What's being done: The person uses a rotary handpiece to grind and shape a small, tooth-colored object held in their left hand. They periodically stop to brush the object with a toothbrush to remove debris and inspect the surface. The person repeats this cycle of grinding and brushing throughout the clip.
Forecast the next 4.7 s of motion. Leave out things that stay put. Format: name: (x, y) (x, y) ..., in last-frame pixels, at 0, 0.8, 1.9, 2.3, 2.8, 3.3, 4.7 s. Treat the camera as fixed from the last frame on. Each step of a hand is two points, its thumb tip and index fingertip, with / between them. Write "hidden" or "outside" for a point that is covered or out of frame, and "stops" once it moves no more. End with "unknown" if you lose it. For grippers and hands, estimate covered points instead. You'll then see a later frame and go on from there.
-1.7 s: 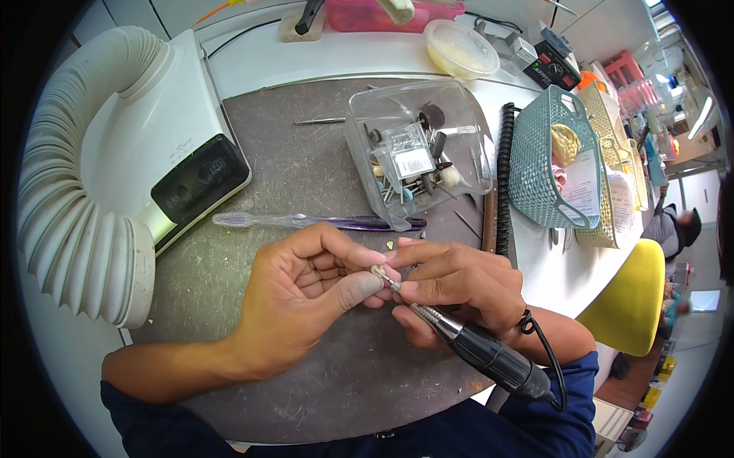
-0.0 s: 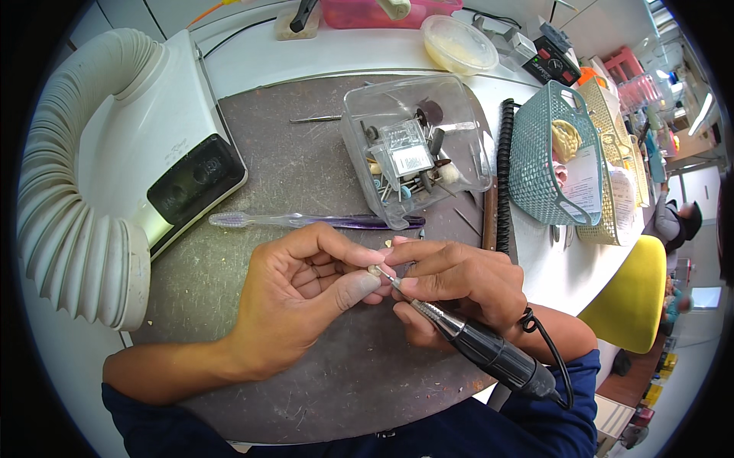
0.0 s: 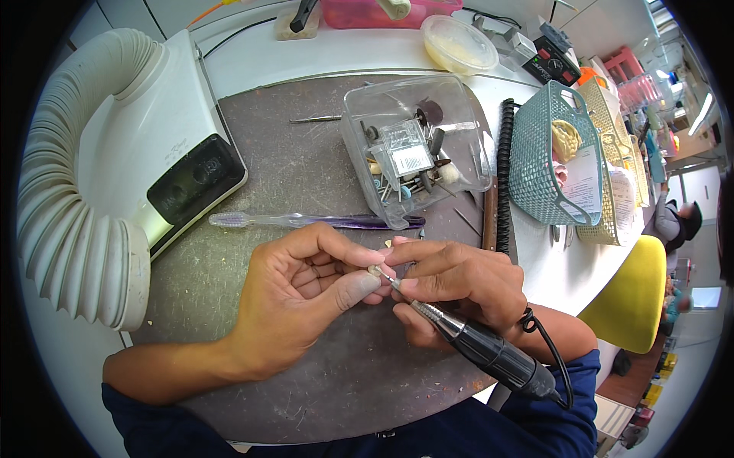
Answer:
black and silver rotary handpiece: (482, 347) (484, 349) (471, 361) (474, 356) (480, 350) stops
right hand: (396, 306)/(405, 284) (397, 315)/(404, 290) (397, 329)/(408, 313) (397, 323)/(408, 304) (401, 312)/(414, 293) (396, 315)/(404, 293) (396, 314)/(405, 291)

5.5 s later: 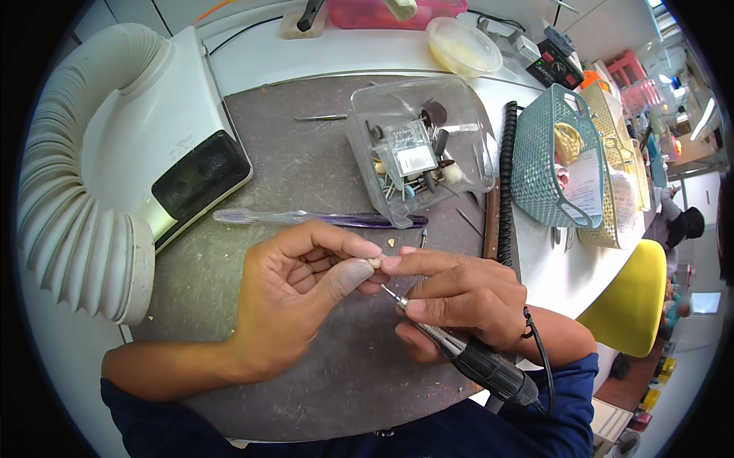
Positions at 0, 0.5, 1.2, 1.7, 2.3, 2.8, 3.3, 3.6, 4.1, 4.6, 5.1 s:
black and silver rotary handpiece: (470, 358) (469, 360) (482, 347) (480, 346) (478, 347) (478, 343) (479, 348) (481, 345) (475, 349) (481, 344) (476, 350)
left hand: (365, 268)/(369, 248) (363, 272)/(366, 252) (368, 278)/(374, 253) (369, 280)/(374, 258) (370, 278)/(372, 257) (368, 278)/(371, 259) (368, 278)/(368, 255) (370, 278)/(357, 257) (372, 280)/(357, 261) (369, 279)/(358, 261) (373, 281)/(362, 259)
right hand: (394, 324)/(408, 309) (395, 325)/(409, 310) (400, 315)/(417, 289) (397, 311)/(408, 286) (397, 316)/(407, 289) (394, 310)/(405, 279) (395, 318)/(407, 289) (397, 311)/(415, 286) (394, 317)/(405, 292) (395, 309)/(408, 285) (394, 319)/(404, 294)

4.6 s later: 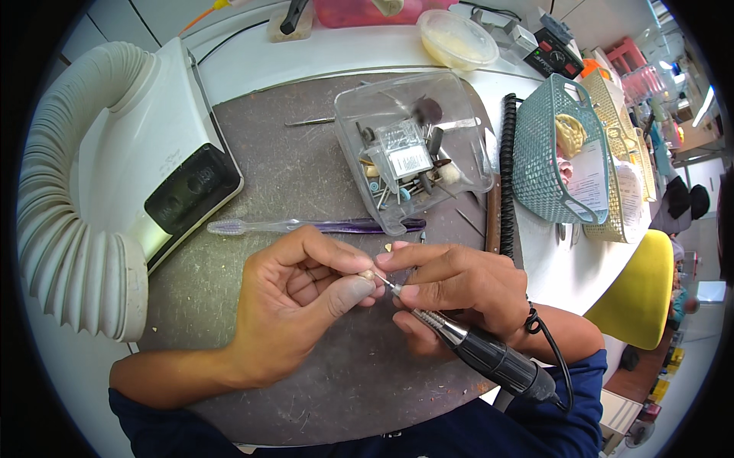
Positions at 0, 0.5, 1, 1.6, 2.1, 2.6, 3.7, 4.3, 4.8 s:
left hand: (365, 286)/(354, 268) (369, 288)/(358, 266) (365, 288)/(360, 268) (369, 289)/(357, 265) (367, 290)/(364, 269) (367, 291)/(365, 269) (373, 294)/(370, 269) (362, 281)/(379, 253) (366, 283)/(378, 255)

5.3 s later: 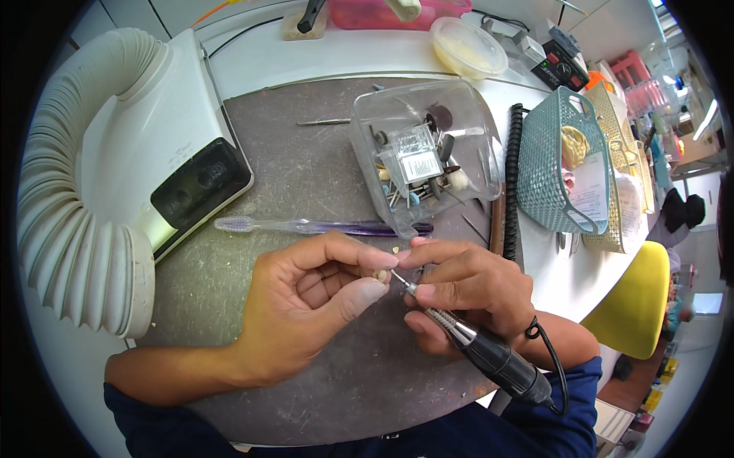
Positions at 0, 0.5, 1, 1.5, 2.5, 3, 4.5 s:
left hand: (377, 291)/(386, 258) (373, 286)/(388, 262) (377, 288)/(387, 263) (377, 286)/(387, 261) (376, 288)/(381, 255) (372, 280)/(380, 257) (377, 288)/(373, 269)
right hand: (404, 319)/(419, 292) (400, 323)/(411, 299) (401, 316)/(415, 288) (401, 319)/(415, 293) (403, 325)/(425, 299) (402, 328)/(417, 308) (401, 313)/(411, 296)

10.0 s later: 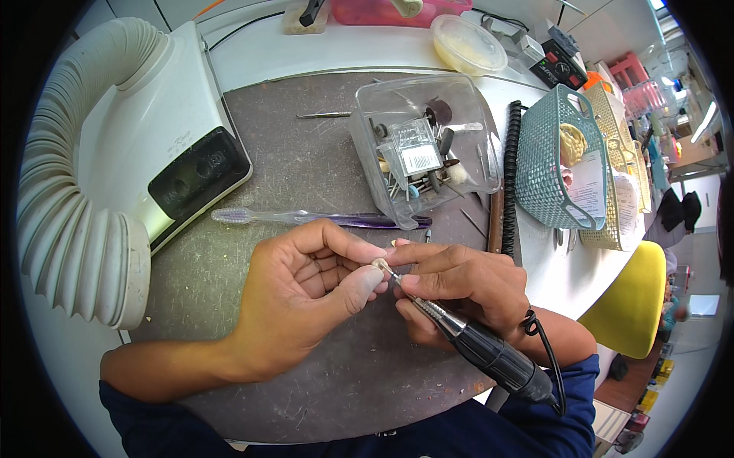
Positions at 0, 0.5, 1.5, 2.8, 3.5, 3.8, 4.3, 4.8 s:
left hand: (376, 274)/(372, 256) (377, 275)/(367, 254) (373, 276)/(375, 251) (374, 287)/(358, 266) stops
right hand: (398, 299)/(410, 281) (403, 305)/(418, 279) (408, 309)/(427, 287) (400, 314)/(414, 293) stops

